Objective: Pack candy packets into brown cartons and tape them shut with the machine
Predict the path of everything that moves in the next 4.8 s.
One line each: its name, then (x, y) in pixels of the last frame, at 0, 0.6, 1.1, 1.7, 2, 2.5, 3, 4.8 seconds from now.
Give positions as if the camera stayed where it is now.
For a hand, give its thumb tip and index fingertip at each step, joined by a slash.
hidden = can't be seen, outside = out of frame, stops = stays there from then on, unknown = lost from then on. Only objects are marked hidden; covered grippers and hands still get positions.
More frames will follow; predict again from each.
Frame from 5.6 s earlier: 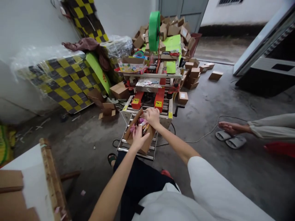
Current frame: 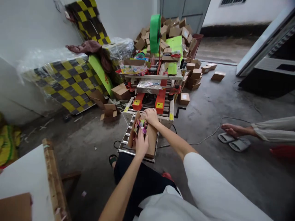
brown carton of candy packets: (143, 135) (143, 135) (145, 135) (147, 137) (146, 133) (145, 112) (146, 107) hidden
brown carton of candy packets: hidden hidden hidden hidden hidden outside hidden (87, 162)
left hand: (147, 135)/(142, 127) (126, 126)/(124, 121) (141, 128)/(141, 122) (144, 133)/(143, 125) (142, 131)/(143, 124) (120, 159)/(123, 154) outside unknown
right hand: (145, 112)/(145, 112) (146, 130)/(141, 121) (143, 132)/(138, 130) (150, 133)/(149, 125) (144, 140)/(144, 127) (134, 121)/(137, 113) (137, 113)/(139, 106) (114, 139)/(112, 125)

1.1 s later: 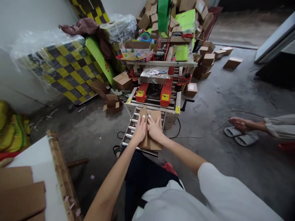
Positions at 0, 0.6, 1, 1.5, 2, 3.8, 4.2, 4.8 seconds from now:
brown carton of candy packets: (149, 129) (151, 131) (149, 127) (149, 105) (150, 99) hidden hidden hidden
brown carton of candy packets: hidden hidden hidden outside outside (86, 163) (146, 131) (145, 129)
left hand: (144, 122)/(144, 116) (148, 127)/(147, 119) (146, 125)/(147, 118) (123, 155)/(126, 149) outside unknown
right hand: (147, 126)/(141, 124) (154, 128)/(154, 119) (148, 134)/(148, 121) (137, 114)/(140, 105) (140, 105)/(142, 97) (115, 138)/(113, 120) (162, 115)/(159, 107) (161, 135)/(154, 122)

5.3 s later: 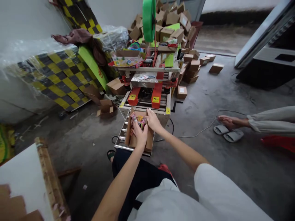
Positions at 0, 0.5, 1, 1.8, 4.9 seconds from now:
left hand: (145, 125)/(136, 118) (120, 116)/(121, 113) unknown
right hand: (145, 116)/(146, 108) (137, 126)/(133, 122) (146, 115)/(142, 112) (145, 129)/(146, 119) (137, 112)/(133, 109)

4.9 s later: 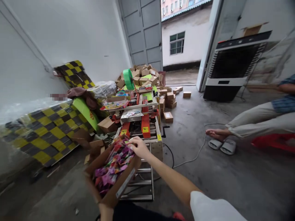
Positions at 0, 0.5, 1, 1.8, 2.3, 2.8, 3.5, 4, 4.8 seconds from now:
brown carton of candy packets: (113, 170) (133, 163) (129, 164) (131, 165) (129, 164) (131, 167) (133, 167) (139, 164) (134, 135)
right hand: (129, 146)/(126, 144) (139, 151)/(139, 154) (132, 147)/(131, 142) (132, 147)/(132, 151) (127, 147)/(129, 149) (131, 150)/(130, 150) (139, 141)/(137, 145) (134, 142)/(134, 136) (128, 149)/(128, 136)

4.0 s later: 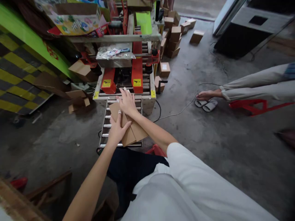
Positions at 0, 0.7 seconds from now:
brown carton of candy packets: (128, 123) (120, 88)
left hand: (131, 122)/(121, 112) (104, 142)/(105, 138)
right hand: (120, 99)/(121, 91) (113, 106)/(112, 90)

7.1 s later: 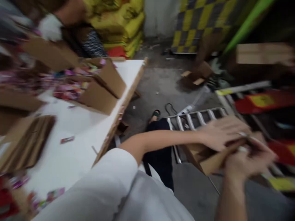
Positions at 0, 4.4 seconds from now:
brown carton of candy packets: (85, 95) (221, 152)
left hand: (226, 142)/(244, 133) (209, 133)/(226, 122)

